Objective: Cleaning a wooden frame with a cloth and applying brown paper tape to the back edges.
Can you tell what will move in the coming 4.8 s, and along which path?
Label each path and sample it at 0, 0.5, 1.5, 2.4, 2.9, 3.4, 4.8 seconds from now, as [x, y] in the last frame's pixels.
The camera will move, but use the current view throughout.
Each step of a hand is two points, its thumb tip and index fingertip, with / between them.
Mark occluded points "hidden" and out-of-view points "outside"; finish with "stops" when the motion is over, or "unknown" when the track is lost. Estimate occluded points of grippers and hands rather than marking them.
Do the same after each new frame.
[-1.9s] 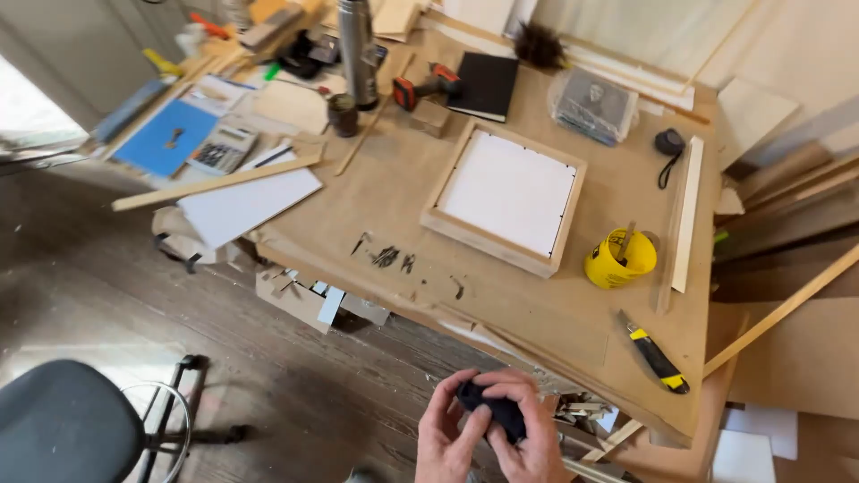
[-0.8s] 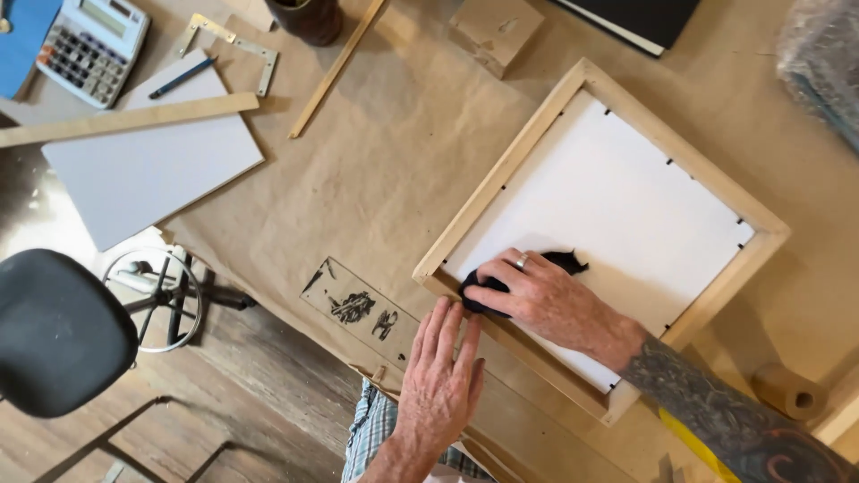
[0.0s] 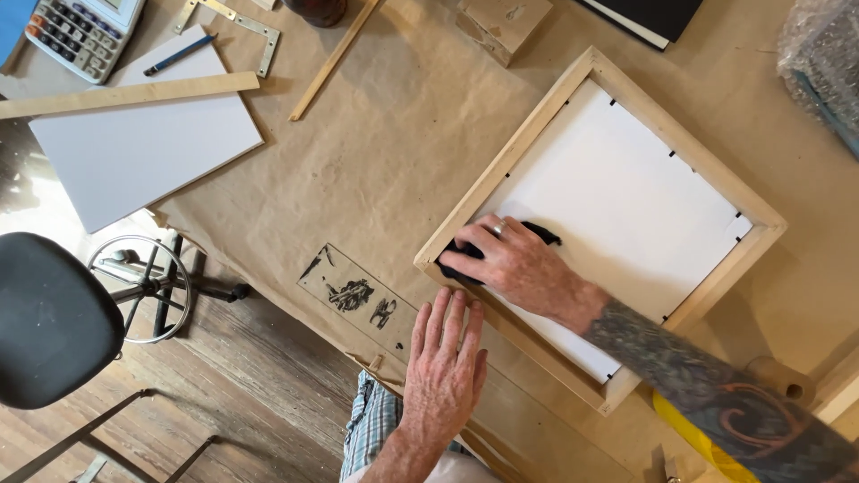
dark cloth: [476, 255] [473, 255] [561, 324] [588, 343] [581, 335] [498, 277] [461, 255]
left hand: [482, 351]/[476, 304] [484, 357]/[478, 304] [531, 369]/[471, 300] [530, 361]/[472, 303] [530, 363]/[472, 299] [533, 359]/[468, 300] [524, 352]/[470, 298]
right hand: [476, 252]/[448, 252] [464, 260]/[441, 254] [568, 338]/[541, 338] [571, 339]/[571, 347] [567, 339]/[559, 344] [488, 285]/[486, 284] [462, 269]/[435, 253]

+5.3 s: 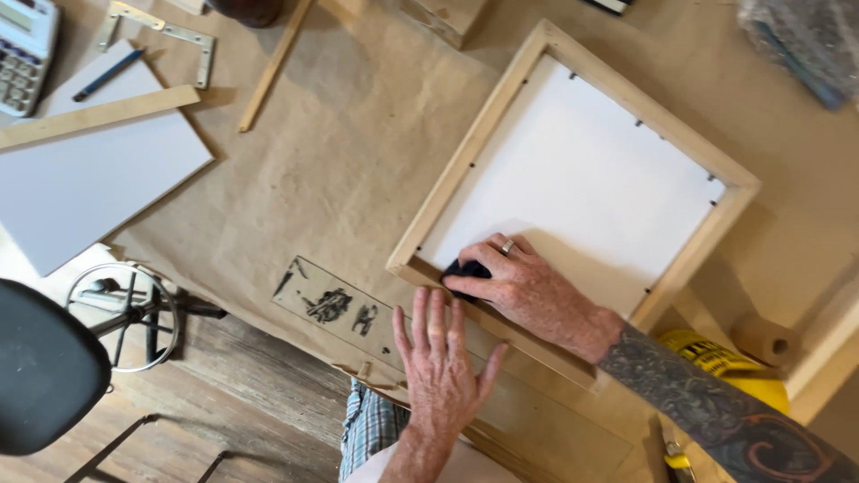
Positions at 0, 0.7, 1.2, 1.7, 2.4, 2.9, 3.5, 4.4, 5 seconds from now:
dark cloth: [470, 278] [695, 307] [823, 275] [823, 275] [823, 275] [823, 275] [823, 275] [831, 266] [644, 137]
wooden frame with white backing: [573, 204] [573, 204] [573, 204] [558, 227] [535, 200] [535, 255] [528, 255] [558, 255] [558, 255]
left hand: [507, 346]/[454, 292] [478, 342]/[456, 310] [496, 357]/[470, 326] [475, 313]/[458, 309] [415, 84]/[394, 90] [696, 147]/[605, 134] [657, 170]/[601, 143] [603, 196]/[616, 152] [510, 204]/[495, 131]
right hand: [483, 290]/[452, 277] [693, 331]/[693, 308] [809, 206]/[858, 163] [639, 79]/[630, 101] [743, 226]/[704, 233] [485, 365]/[475, 368] [479, 353]/[467, 346] [804, 283]/[848, 245] [651, 160]/[636, 133]

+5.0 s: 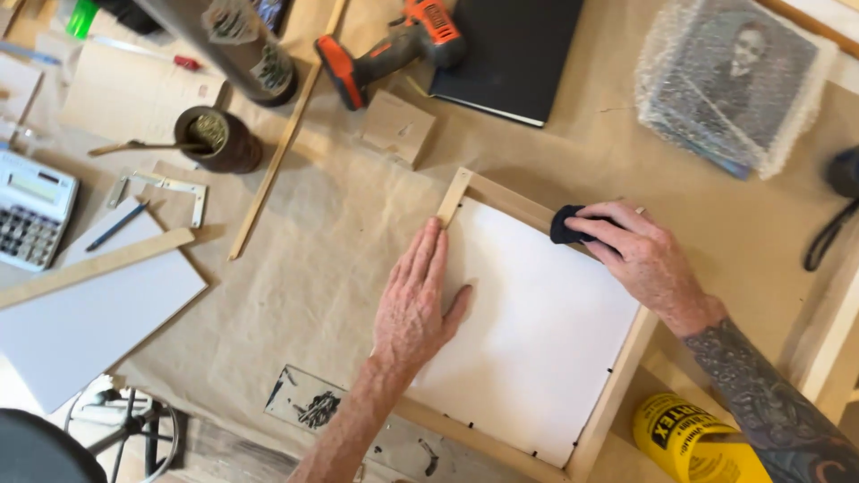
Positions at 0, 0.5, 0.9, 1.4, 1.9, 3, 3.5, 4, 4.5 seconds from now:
dark cloth: [574, 225] [523, 207] [498, 194] [507, 217] [513, 223] [489, 178] [734, 278] [687, 273] [687, 273]
roll of brown paper tape: [745, 400] [745, 400] [745, 400] [745, 400] [745, 400] [745, 400] [745, 400] [754, 408] outside
left hand: [471, 292]/[448, 234] [479, 294]/[447, 231] [480, 293]/[446, 231] [468, 288]/[447, 231] [471, 288]/[452, 233] [477, 294]/[450, 233] [478, 295]/[447, 234] [444, 409]/[443, 363] outside
right hand: [586, 243]/[566, 223] [524, 225]/[513, 211] [489, 211]/[491, 194] [496, 223]/[500, 215] [511, 243]/[500, 211] [491, 206]/[485, 188] [749, 285]/[795, 258] [723, 398]/[759, 387] outside

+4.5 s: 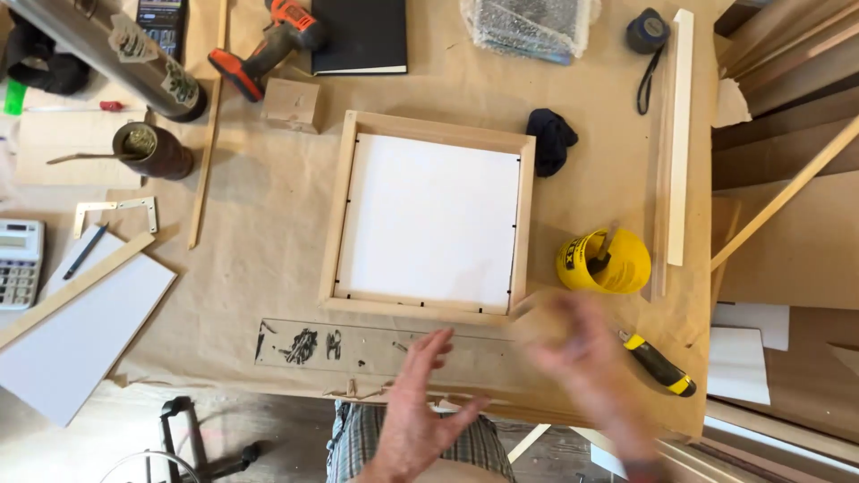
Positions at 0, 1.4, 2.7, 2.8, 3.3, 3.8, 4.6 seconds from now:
roll of brown paper tape: [542, 323] [390, 278] [376, 280] [376, 281] [379, 283] [381, 282] [533, 307]
left hand: [484, 399]/[450, 330] [346, 291]/[341, 280] [353, 312]/[347, 289] stops
right hand: [563, 309]/[552, 286] [380, 305]/[390, 257] [373, 305]/[373, 260] [373, 305]/[374, 260] [376, 306]/[381, 266] [380, 306]/[382, 265] [545, 330]/[515, 296]

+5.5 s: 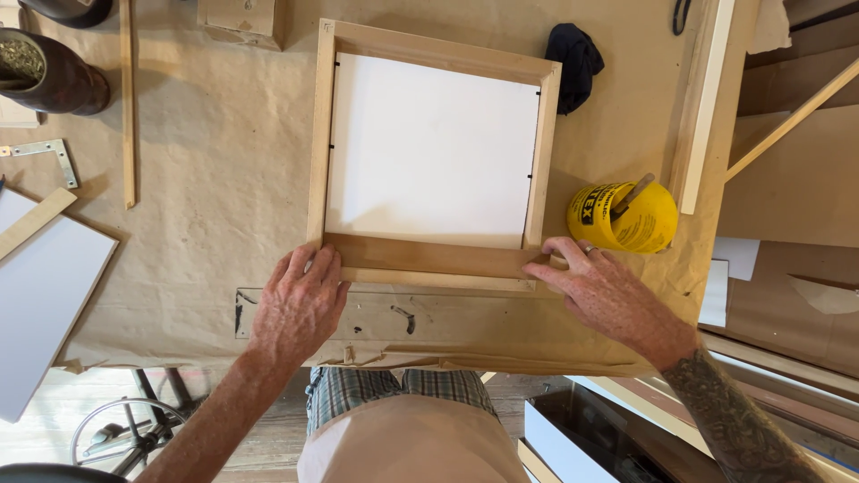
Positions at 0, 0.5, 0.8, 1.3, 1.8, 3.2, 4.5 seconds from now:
left hand: [343, 285]/[337, 256] [344, 285]/[337, 256] [343, 285]/[337, 256] [354, 262]/[336, 257] [475, 286]/[495, 279] [487, 287]/[504, 267] [492, 287]/[505, 265]
right hand: [575, 294]/[534, 274] [578, 294]/[531, 258] [579, 290]/[532, 255] [577, 291]/[532, 263] [571, 289]/[534, 265] [572, 286]/[529, 257] [570, 297]/[530, 277]

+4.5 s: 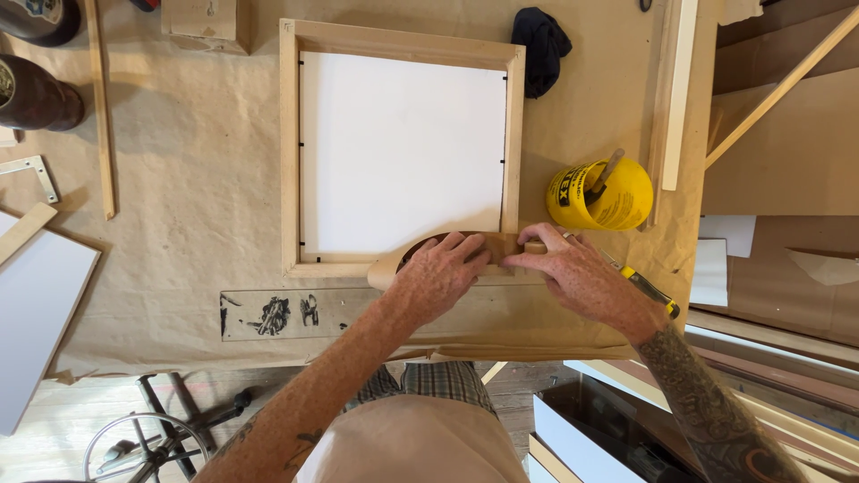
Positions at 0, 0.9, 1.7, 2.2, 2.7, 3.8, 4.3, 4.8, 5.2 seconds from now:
roll of brown paper tape: [534, 251] [560, 270] [568, 257] stops
left hand: [476, 279]/[488, 257] [526, 328]/[522, 304] [566, 319]/[562, 283] [568, 285]/[563, 274] [575, 268]/[565, 263] [565, 278]/[564, 273] [582, 294]/[591, 277] [568, 286]/[573, 288] [558, 286]/[569, 271]
right hand: [553, 284]/[512, 266] [558, 276]/[563, 240] [574, 323]/[581, 301] [598, 288]/[589, 281] [595, 289]/[596, 277] [594, 298]/[601, 292] [588, 296]/[590, 288] [587, 294]/[588, 288] [590, 301]/[590, 296]

